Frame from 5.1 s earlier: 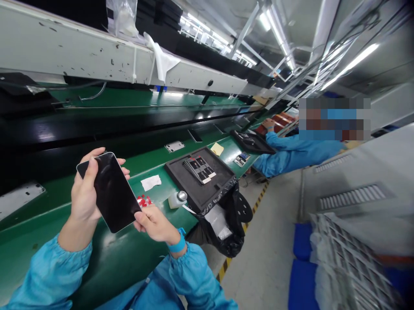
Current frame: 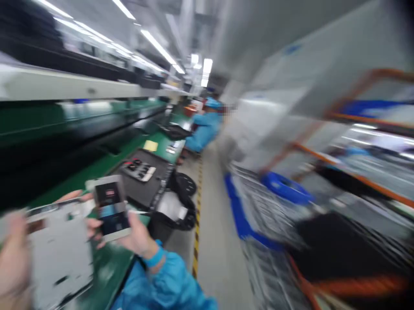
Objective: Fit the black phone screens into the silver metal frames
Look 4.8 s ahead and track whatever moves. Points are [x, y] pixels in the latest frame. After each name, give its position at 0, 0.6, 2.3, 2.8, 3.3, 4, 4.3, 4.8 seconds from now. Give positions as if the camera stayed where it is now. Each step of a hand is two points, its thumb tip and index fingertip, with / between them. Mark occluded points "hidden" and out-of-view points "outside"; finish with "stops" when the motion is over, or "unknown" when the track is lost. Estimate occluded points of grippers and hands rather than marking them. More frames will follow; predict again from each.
silver metal phone frame: [59, 254] [36, 253] [58, 222] [52, 232] [45, 245] [22, 245] [29, 227] hidden
black phone screen: [111, 208] [92, 231] [54, 219] [43, 232] [29, 250] outside [30, 221] hidden
left hand: [73, 197]/[101, 190] outside/[31, 197] [20, 209]/[44, 195] unknown
right hand: [121, 206]/[97, 218] [106, 262]/[97, 221] [57, 262]/[63, 223] unknown

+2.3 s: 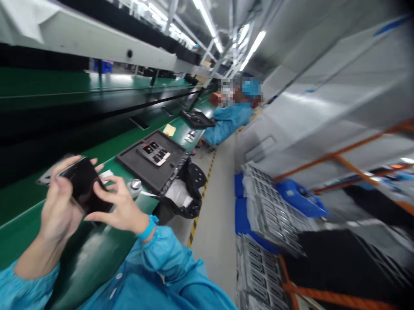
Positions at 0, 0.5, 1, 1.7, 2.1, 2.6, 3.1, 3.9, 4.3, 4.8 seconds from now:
silver metal phone frame: [87, 189] [82, 198] [76, 209] [57, 204] [63, 190] hidden hidden hidden hidden hidden
black phone screen: [87, 188] [82, 198] [75, 210] [54, 205] [64, 189] hidden hidden [125, 131] stops
silver metal phone frame: [49, 175] [49, 175] [49, 175] [49, 175] [49, 175] hidden hidden [102, 147] [106, 157] [113, 173]
black phone screen: [155, 152] [155, 152] [155, 152] [155, 152] [155, 152] [155, 152] [161, 150] [163, 145] [156, 148] [140, 155]

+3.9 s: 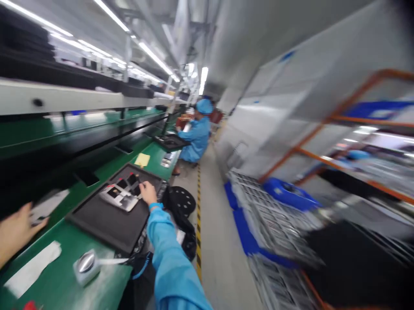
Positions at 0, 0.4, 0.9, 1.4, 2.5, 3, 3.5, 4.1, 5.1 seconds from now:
silver metal phone frame: [48, 207] [27, 233] outside hidden hidden hidden hidden hidden hidden
black phone screen: [133, 183] [118, 194] [80, 222] outside hidden outside outside outside outside

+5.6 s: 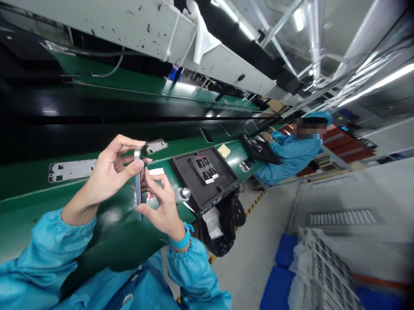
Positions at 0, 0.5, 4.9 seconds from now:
silver metal phone frame: [139, 183] [147, 199] hidden
black phone screen: [145, 177] [147, 199] hidden
silver metal phone frame: [156, 146] [156, 146] [167, 194]
black phone screen: [206, 169] [206, 169] [170, 157]
left hand: [148, 163]/[144, 149] [143, 151]/[166, 166] [155, 205]/[166, 171]
right hand: [134, 208]/[144, 169] [174, 171]/[152, 173] [176, 170]/[172, 154]

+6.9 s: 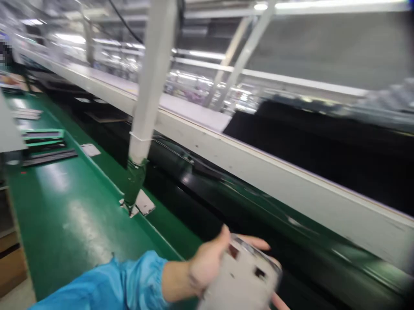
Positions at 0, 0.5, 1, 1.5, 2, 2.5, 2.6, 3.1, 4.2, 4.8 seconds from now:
silver metal phone frame: [241, 277] outside outside [257, 306] outside outside outside outside outside outside
black phone screen: hidden hidden outside outside outside outside outside [240, 308] outside outside
left hand: [229, 229]/[272, 250] [228, 232]/[288, 267] [241, 244]/[296, 275] [257, 248]/[270, 247] [265, 258]/[266, 257] outside/[290, 305] outside/[287, 302] [294, 285]/[296, 286] outside [254, 247]/[280, 278]

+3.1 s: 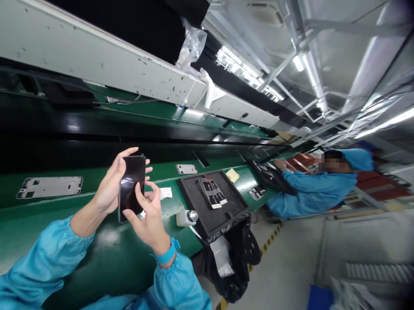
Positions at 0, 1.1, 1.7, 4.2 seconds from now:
silver metal phone frame: [131, 189] [143, 216] [129, 195] hidden
black phone screen: [132, 188] [140, 215] [130, 195] [190, 158]
silver metal phone frame: [186, 169] [186, 169] [186, 169] [213, 147]
left hand: [128, 154]/[139, 153] [144, 172]/[153, 178] [101, 151]/[126, 156] [197, 143]/[187, 134]
right hand: [121, 211]/[134, 182] [167, 191]/[152, 207] [129, 229]/[135, 243] [224, 190]/[229, 190]

